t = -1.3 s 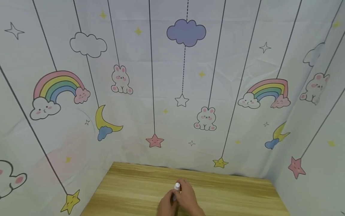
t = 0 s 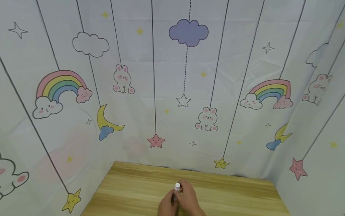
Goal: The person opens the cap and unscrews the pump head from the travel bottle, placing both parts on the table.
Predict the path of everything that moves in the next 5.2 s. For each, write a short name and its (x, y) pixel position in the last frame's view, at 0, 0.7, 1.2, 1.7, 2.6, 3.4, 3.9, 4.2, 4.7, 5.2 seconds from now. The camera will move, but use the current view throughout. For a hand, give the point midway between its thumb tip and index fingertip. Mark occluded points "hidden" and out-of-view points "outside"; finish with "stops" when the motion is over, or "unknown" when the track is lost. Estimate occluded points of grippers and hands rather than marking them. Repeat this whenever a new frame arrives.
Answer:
white pump head: (177, 187) (178, 185) (178, 185) (179, 183) (179, 182) (182, 181) (185, 181) (187, 181) (189, 181) (191, 182)
right hand: (172, 186) (174, 184) (174, 183) (174, 180) (174, 178) (177, 179) (181, 179) (182, 179) (185, 179) (187, 180)

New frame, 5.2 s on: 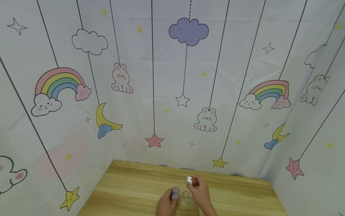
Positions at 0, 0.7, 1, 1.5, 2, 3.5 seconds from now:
white pump head: (189, 181) (194, 184) (196, 186) (198, 191) (196, 196) (196, 198)
right hand: (185, 179) (189, 183) (191, 185) (193, 189) (192, 193) (191, 195)

